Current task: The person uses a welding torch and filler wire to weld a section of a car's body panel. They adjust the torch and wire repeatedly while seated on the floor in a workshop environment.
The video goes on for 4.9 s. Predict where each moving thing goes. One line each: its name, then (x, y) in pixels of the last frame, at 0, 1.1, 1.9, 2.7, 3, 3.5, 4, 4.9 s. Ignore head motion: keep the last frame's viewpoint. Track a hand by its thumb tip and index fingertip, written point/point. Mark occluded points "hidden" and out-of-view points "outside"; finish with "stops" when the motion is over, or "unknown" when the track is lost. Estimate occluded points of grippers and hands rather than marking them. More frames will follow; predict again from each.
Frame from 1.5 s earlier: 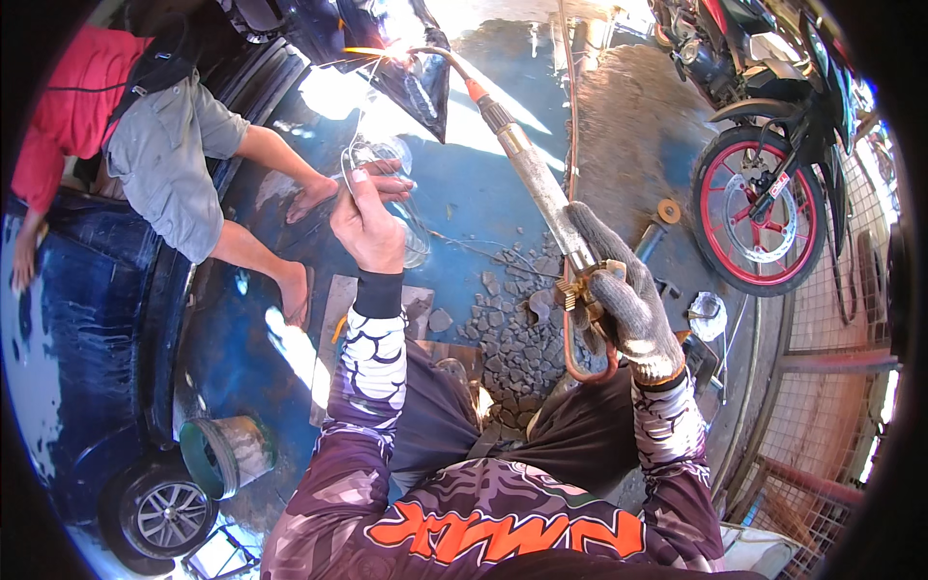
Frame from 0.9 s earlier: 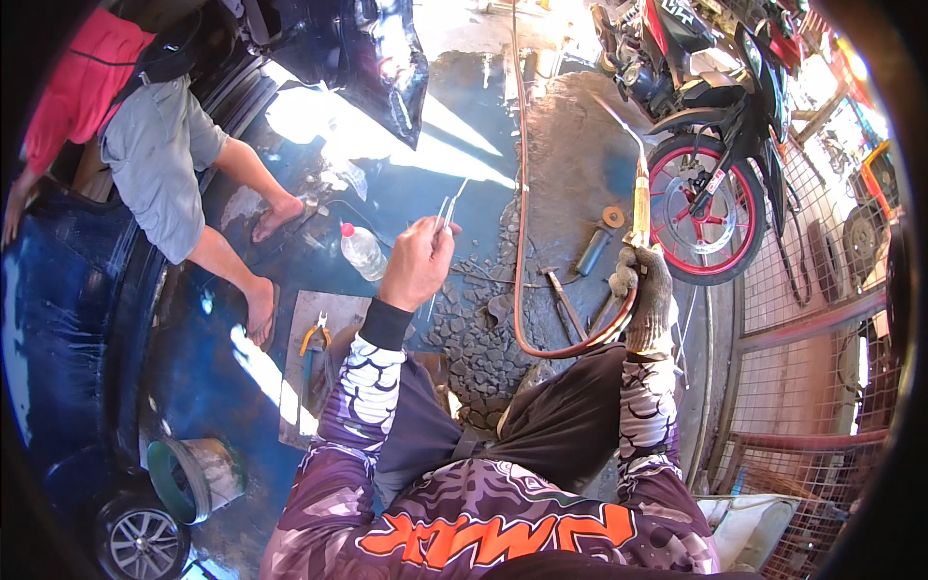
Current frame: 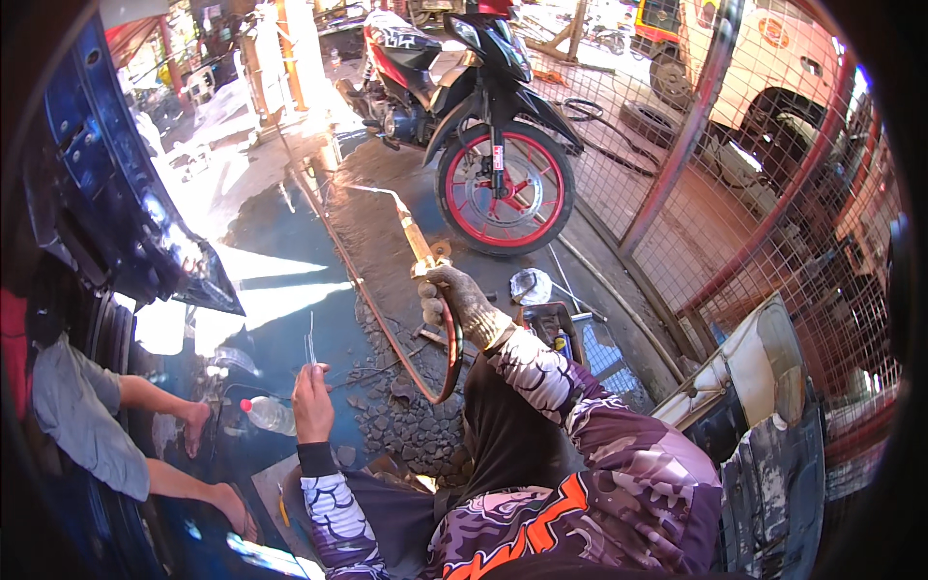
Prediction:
brass gas welding torch with hose: (415, 239) (415, 240) (398, 239) (323, 302) (312, 283) (300, 291) (289, 290) (347, 287)
thin bent filler wire: (312, 360) (243, 355) (264, 360) (219, 356) (222, 360) (229, 358) (229, 352) (225, 359)
left hand: (313, 369)/(322, 371) (248, 354)/(252, 366) (274, 368)/(262, 351) (215, 358)/(226, 349) (222, 361)/(246, 363) (232, 359)/(257, 367) (232, 353)/(254, 356) (226, 360)/(246, 360)
right hand: (429, 273)/(420, 272) (439, 265)/(427, 268) (433, 277)/(419, 276) (406, 350)/(382, 305) (389, 344)/(364, 291) (376, 343)/(348, 297) (360, 342)/(336, 298) (398, 321)/(394, 292)

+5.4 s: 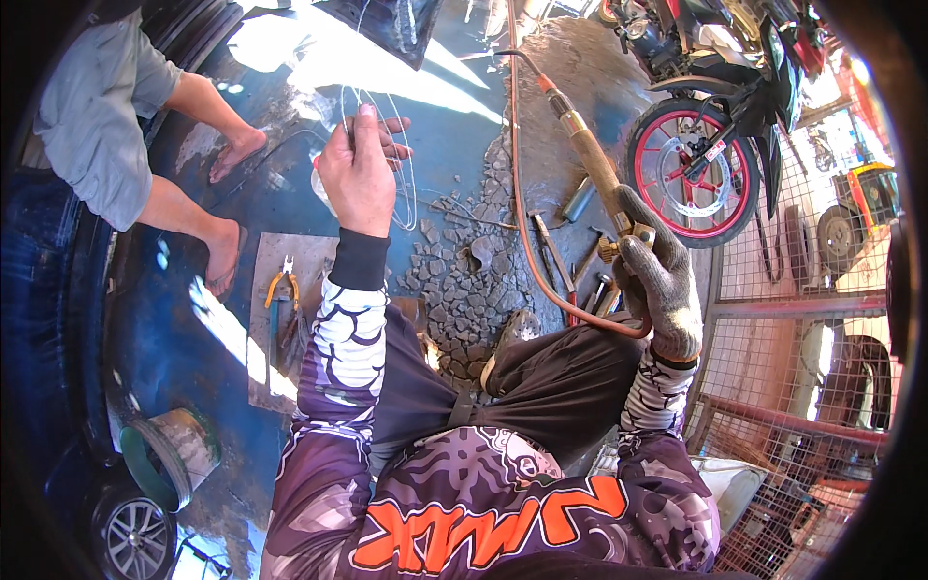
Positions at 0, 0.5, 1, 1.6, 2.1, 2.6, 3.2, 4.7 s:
brass gas welding torch with hose: (590, 151) (590, 151) (592, 150) (589, 115) (552, 97) stops
left hand: (365, 108)/(384, 135) (364, 107)/(390, 125) (361, 107)/(389, 125) (375, 106)/(399, 140) stops
right hand: (625, 237)/(626, 197) (627, 241)/(625, 199) (628, 237)/(626, 198) (617, 249)/(629, 190) (588, 223)/(596, 156) (585, 216)/(593, 150) (591, 214)/(597, 149) (592, 221)/(599, 153)

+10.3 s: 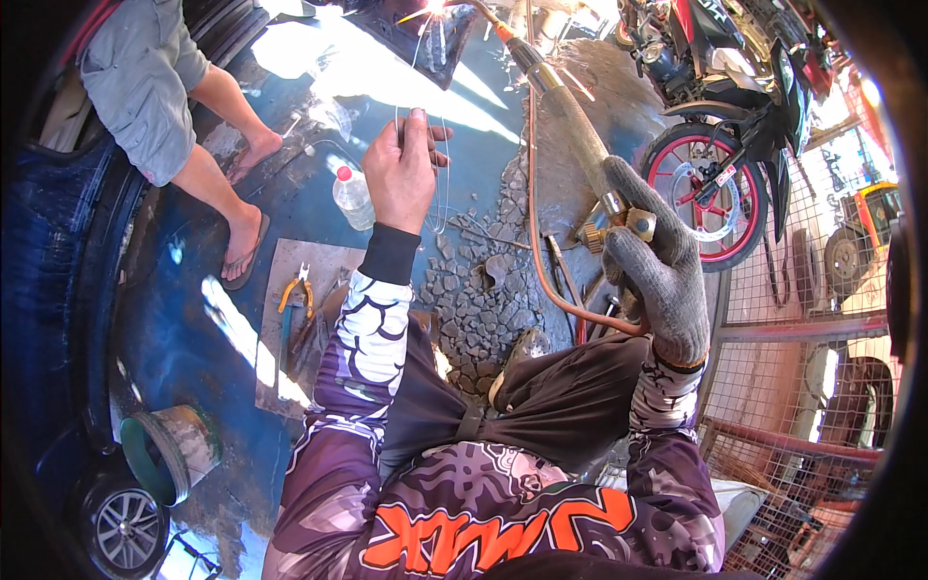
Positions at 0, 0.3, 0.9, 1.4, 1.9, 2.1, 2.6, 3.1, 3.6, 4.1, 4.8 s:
brass gas welding torch with hose: (574, 122) (591, 129) (620, 128) (577, 125) stops
right hand: (607, 236)/(615, 172) (627, 239)/(633, 182) (648, 236)/(658, 184) (608, 247)/(618, 177) (608, 242)/(619, 174) (608, 243)/(618, 176) (605, 241)/(619, 171) (608, 240)/(618, 172) (607, 240)/(617, 171) (602, 245)/(618, 171) (603, 247)/(616, 173)

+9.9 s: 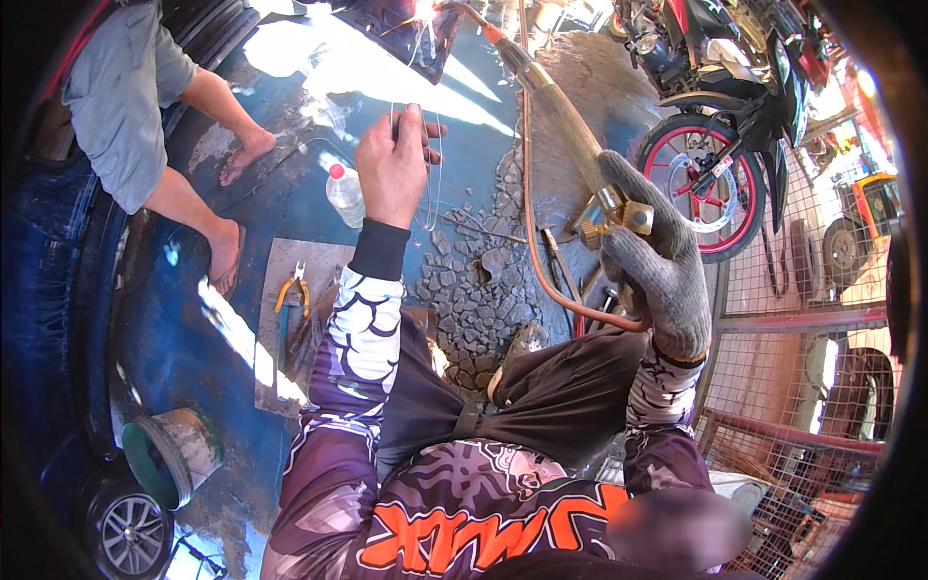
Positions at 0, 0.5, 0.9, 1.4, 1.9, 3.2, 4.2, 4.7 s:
right hand: (604, 241)/(608, 172) (618, 243)/(619, 179) (609, 239)/(613, 169) (606, 237)/(612, 167) (607, 236)/(613, 166) (607, 237)/(613, 166) (605, 237)/(613, 167) (623, 240)/(622, 165)

